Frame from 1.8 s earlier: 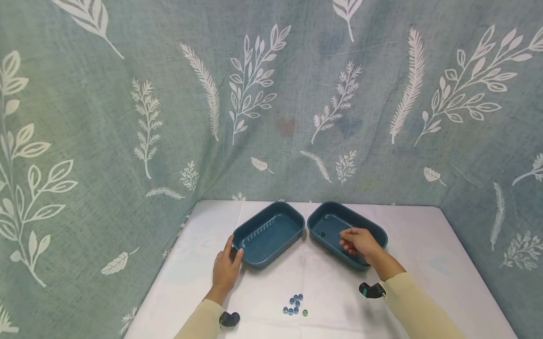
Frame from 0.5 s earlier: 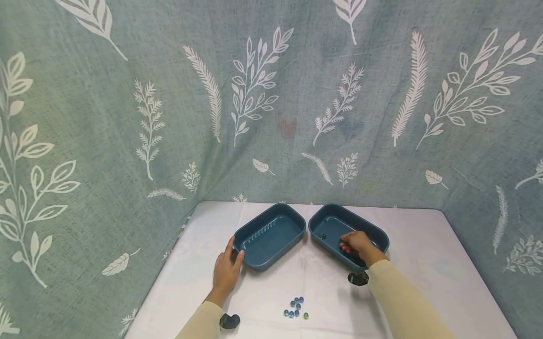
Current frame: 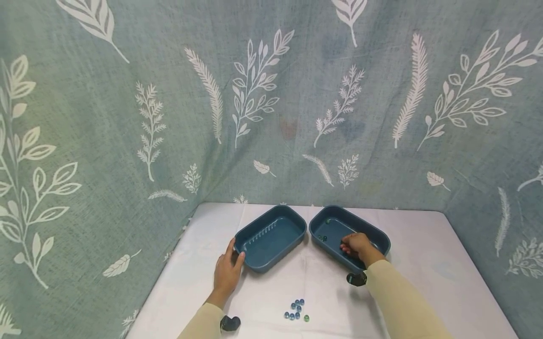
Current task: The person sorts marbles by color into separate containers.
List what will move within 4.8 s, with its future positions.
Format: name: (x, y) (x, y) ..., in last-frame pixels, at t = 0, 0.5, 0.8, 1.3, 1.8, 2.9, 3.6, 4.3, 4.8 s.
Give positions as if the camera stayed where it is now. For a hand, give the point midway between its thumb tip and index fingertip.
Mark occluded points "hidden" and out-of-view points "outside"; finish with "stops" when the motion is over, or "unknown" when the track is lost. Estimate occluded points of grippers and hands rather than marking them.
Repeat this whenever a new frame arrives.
right hand: (332, 241) (331, 240) (331, 240) (330, 235) (328, 242) (318, 278) (305, 302) (298, 310) (295, 315)

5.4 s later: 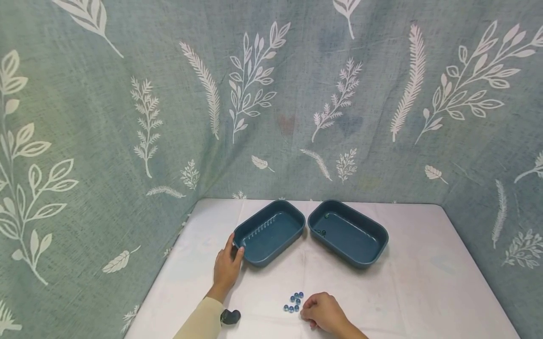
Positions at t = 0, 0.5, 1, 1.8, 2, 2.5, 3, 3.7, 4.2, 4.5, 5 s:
right hand: (293, 312) (294, 310) (297, 305) (310, 281) (314, 271) (325, 252) (329, 240) (332, 231) stops

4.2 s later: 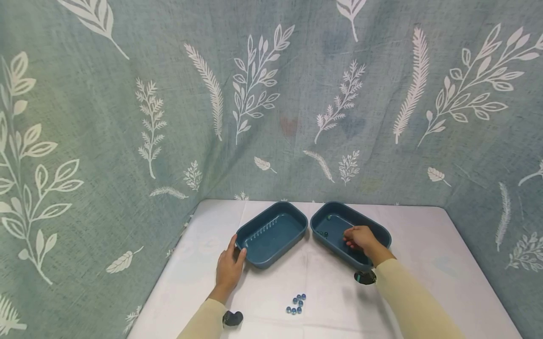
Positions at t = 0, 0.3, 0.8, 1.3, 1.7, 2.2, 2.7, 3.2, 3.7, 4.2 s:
left hand: (231, 241) (231, 241) (231, 241) (231, 241) (231, 241) (231, 241) (228, 241) (230, 254) (234, 269) (240, 271)
right hand: (334, 233) (334, 234) (332, 236) (331, 235) (333, 237) (340, 233) (355, 233) (376, 237) (381, 242) (380, 240)

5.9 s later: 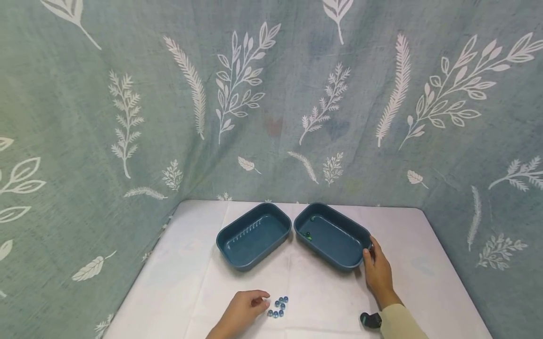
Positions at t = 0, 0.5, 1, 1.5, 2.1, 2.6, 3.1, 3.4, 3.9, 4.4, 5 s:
left hand: (261, 300) (265, 312) (265, 311) (263, 310) (263, 306) (258, 297) (256, 279) (252, 266) (244, 253) (246, 256) (249, 255)

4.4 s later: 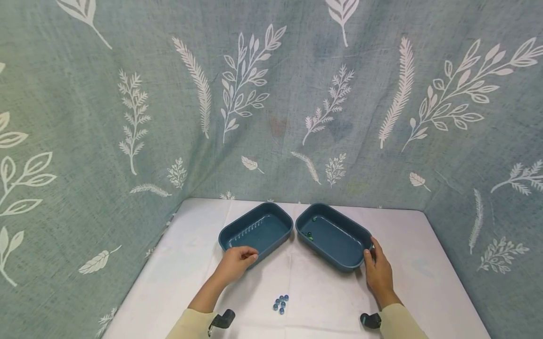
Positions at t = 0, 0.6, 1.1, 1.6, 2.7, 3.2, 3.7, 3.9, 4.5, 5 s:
left hand: (248, 254) (250, 253) (251, 241) (254, 231) (254, 232) (253, 235) (252, 235) (252, 233) (254, 231) (262, 250)

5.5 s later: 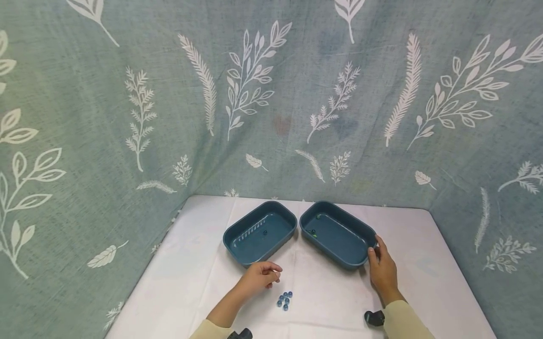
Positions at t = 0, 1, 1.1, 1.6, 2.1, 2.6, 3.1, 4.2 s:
blue glass marble: (282, 298) (282, 298) (282, 298) (282, 298) (281, 300) (281, 299) (280, 297) (277, 277)
left hand: (270, 272) (271, 291) (272, 292) (273, 300) (273, 302) (273, 301) (273, 299) (269, 276)

